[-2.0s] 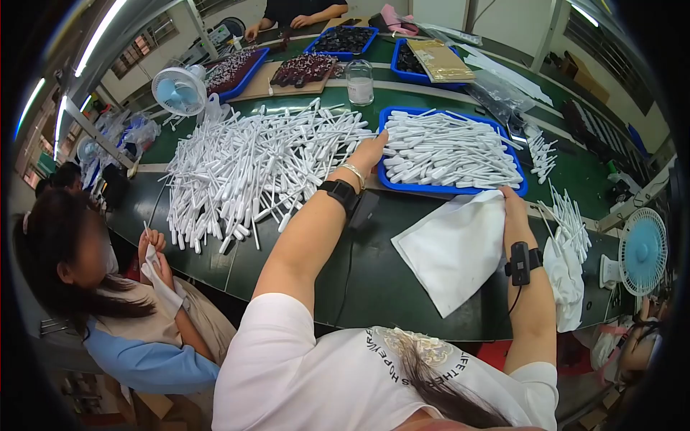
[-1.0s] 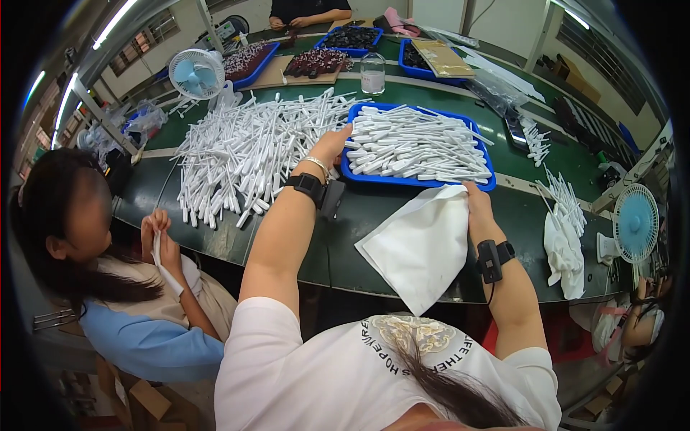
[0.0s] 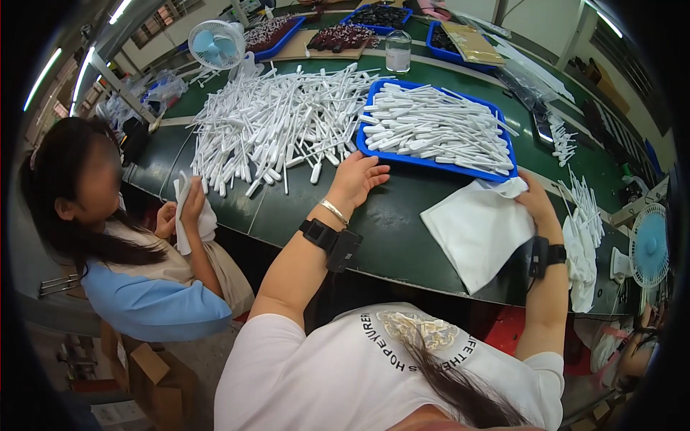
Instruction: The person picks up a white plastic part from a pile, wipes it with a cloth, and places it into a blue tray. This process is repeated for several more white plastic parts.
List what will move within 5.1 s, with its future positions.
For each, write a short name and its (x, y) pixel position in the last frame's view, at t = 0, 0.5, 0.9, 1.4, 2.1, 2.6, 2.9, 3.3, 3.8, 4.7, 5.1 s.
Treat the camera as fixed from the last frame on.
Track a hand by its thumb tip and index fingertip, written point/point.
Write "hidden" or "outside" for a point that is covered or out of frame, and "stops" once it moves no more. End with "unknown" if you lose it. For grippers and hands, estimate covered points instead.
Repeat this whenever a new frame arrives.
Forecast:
white wiping cloth: (479, 232) (465, 231) (460, 232) (459, 218) (431, 226) (428, 225) (427, 226) (428, 223) (440, 213) (426, 230) (420, 240)
white plastic part: hidden hidden hidden hidden (290, 144) (366, 196) (411, 215) (401, 225) (402, 211) (433, 172) (372, 192)
left hand: (375, 156)/(376, 155) (350, 149)/(353, 152) (350, 158)/(353, 155) (449, 232)/(458, 211) (301, 163)/(296, 159) (358, 223)/(358, 221) (409, 227)/(407, 224) (408, 231)/(407, 225) (386, 218)/(386, 210) (397, 193)/(393, 188) (353, 173)/(359, 176)
right hand: (514, 190)/(519, 173) (494, 187)/(501, 166) (503, 201)/(513, 184) (483, 211)/(484, 197) (414, 213)/(414, 192) (417, 207)/(417, 194) (416, 212)/(413, 190) (413, 221)/(408, 198) (432, 201)/(434, 184) (414, 229)/(417, 203) (411, 239)/(413, 212)

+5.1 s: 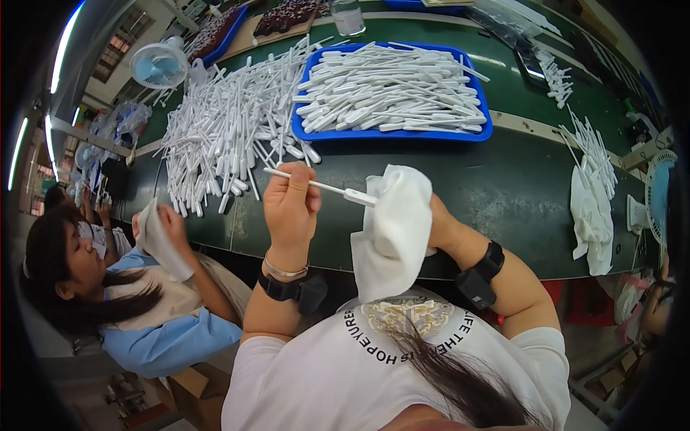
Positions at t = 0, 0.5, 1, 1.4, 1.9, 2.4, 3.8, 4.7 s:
white wiping cloth: (395, 228) (399, 232) (396, 234) (398, 230) (399, 232) (403, 210) (415, 220) (411, 222)
white plastic part: (327, 187) (336, 191) (348, 196) (340, 198) (374, 190) hidden (312, 97) hidden
white plastic part: (280, 161) (280, 161) (280, 161) (280, 161) (280, 161) (280, 161) (280, 161) (285, 182)
left hand: (299, 173)/(307, 174) (325, 180)/(331, 179) (361, 194)/(365, 197) (353, 197)/(359, 196) (382, 198)/(381, 194) (381, 231)/(390, 223) (305, 117)/(308, 115) (291, 200)/(279, 198)
right hand: (385, 229)/(381, 198) (391, 234)/(382, 205) (388, 225)/(376, 203) (388, 226)/(378, 204) (392, 204)/(386, 190) (391, 198)/(390, 179) (402, 197)/(390, 182) (398, 193)/(391, 184)

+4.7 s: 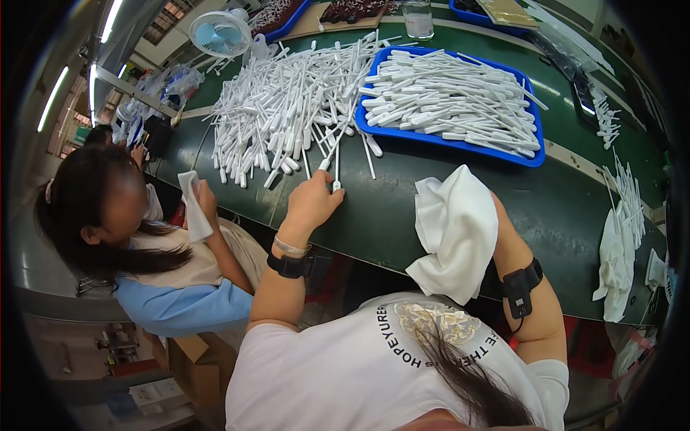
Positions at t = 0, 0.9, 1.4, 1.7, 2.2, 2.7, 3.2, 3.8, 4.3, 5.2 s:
white wiping cloth: (456, 233) (457, 227) (455, 208) (452, 207) (433, 246) (437, 262) (440, 222) (444, 225) (443, 223) (476, 219)
white plastic part: (337, 170) (444, 185) (431, 183) (429, 190) (598, 180) hidden hidden hidden hidden hidden
white plastic part: hidden hidden hidden hidden hidden hidden (317, 149) (365, 189) (414, 182) (445, 221)
left hand: (341, 189)/(328, 184) (434, 216)/(432, 216) (426, 211)/(423, 210) (425, 199)/(425, 197) (589, 189)/(585, 193) (614, 263)/(612, 261) (326, 159)/(316, 152) (360, 206)/(370, 212) (411, 207)/(410, 214) (432, 229)/(436, 230)
right hand: (450, 202)/(444, 192) (449, 208)/(439, 196) (452, 199)/(449, 169) (463, 190)/(445, 172) (439, 208)/(431, 198) (461, 244)/(450, 223) (441, 209)/(436, 176) (448, 200)/(437, 177) (448, 200)/(433, 184) (460, 202)/(458, 175)

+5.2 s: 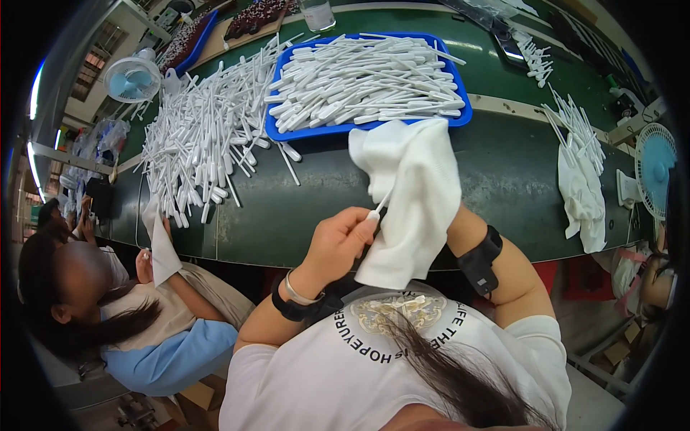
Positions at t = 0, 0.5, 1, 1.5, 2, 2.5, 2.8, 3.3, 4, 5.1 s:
white wiping cloth: (411, 197) (406, 200) (388, 202) (382, 228) (393, 228) (387, 228) (384, 234) (409, 234) (401, 229) (396, 224)
white plastic part: (379, 208) (363, 230) (358, 178) (330, 181) (310, 200) (305, 190) (312, 199) (409, 212) (263, 105) hidden
left hand: (367, 220)/(372, 219) (363, 229)/(376, 239) (338, 207)/(343, 216) (341, 186)/(335, 185) (281, 190)/(281, 194) (276, 173)/(276, 182) (332, 195)/(329, 194) (380, 202)/(385, 196) (269, 119)/(268, 116) (259, 205)/(269, 207)
right hand: (388, 185)/(380, 158) (394, 177)/(391, 153) (368, 191)/(361, 169) (364, 219)/(358, 204) (365, 223)/(355, 206) (363, 220)/(349, 206) (365, 221)/(357, 212) (382, 182)/(375, 189) (375, 189)/(365, 204) (379, 174)/(368, 189)

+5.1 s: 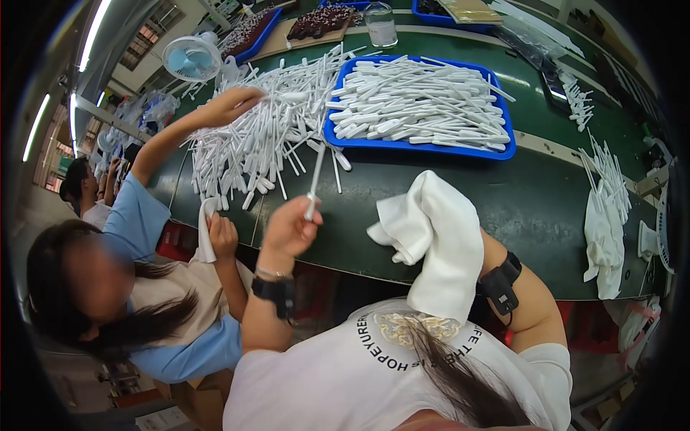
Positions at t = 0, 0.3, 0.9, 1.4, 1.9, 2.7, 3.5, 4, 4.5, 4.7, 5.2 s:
white wiping cloth: (437, 239) (437, 234) (435, 232) (428, 227) (440, 221) (438, 220) (426, 229) (425, 234) (420, 237) (421, 237) (415, 234)
white plastic part: (315, 183) (382, 199) (415, 218) (401, 203) (406, 223) (387, 235) (442, 167) (378, 206) (369, 214) (374, 214) (375, 218)
left hand: (307, 200)/(316, 203) (380, 233)/(378, 233) (411, 237)/(409, 238) (397, 231)/(396, 237) (402, 232)/(399, 228) (371, 239)/(370, 246) (413, 212)/(413, 196) (360, 185)/(366, 192) (353, 197)/(358, 202) (356, 195)/(360, 203) (373, 207)/(375, 214)
right hand: (429, 191)/(417, 203) (427, 188)/(415, 192) (420, 212)/(411, 197) (422, 202)/(409, 185) (426, 197)/(425, 171) (421, 210)/(416, 197) (409, 209)/(404, 195) (400, 229)/(393, 215) (405, 241)/(399, 217) stops

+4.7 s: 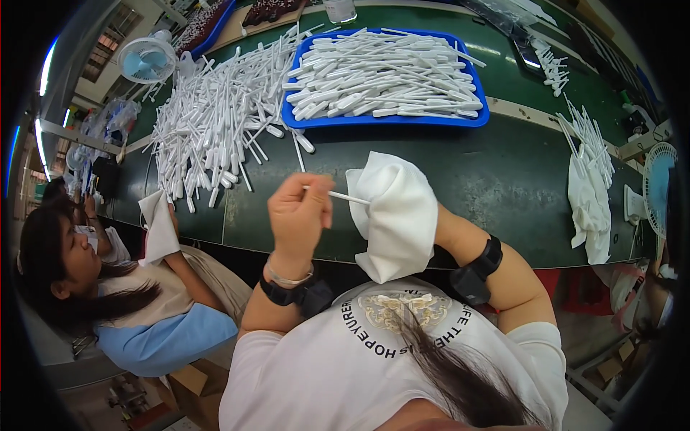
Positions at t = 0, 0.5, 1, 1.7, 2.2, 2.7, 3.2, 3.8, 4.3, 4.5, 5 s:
white wiping cloth: (396, 215) (390, 213) (403, 209) (390, 218) (393, 219) (396, 218) (393, 220) (399, 192) (394, 196) (398, 195) (420, 188)
white plastic part: (343, 196) (344, 201) (340, 190) (342, 11) (323, 19) hidden hidden hidden hidden hidden hidden
white plastic part: hidden hidden hidden hidden hidden (280, 121) (265, 149) (344, 177) (380, 166) (367, 205) (366, 174)
left hand: (321, 178)/(326, 186) (340, 190)/(343, 196) (306, 185)/(313, 191) (347, 11)/(338, 12) (316, 24)/(312, 26) (281, 129)/(270, 133) (266, 158)/(261, 166) (341, 211)/(345, 204) (374, 199)/(377, 196) (381, 207)/(382, 200) (348, 214)/(351, 207)
right hand: (380, 224)/(369, 199) (377, 222)/(371, 198) (386, 203)/(377, 183) (381, 218)/(370, 205) (381, 218)/(372, 205) (384, 220)/(376, 197) (384, 219)/(375, 196) (383, 197)/(377, 162) (384, 190)/(372, 168) (385, 188)/(383, 154) (387, 183)/(382, 160)

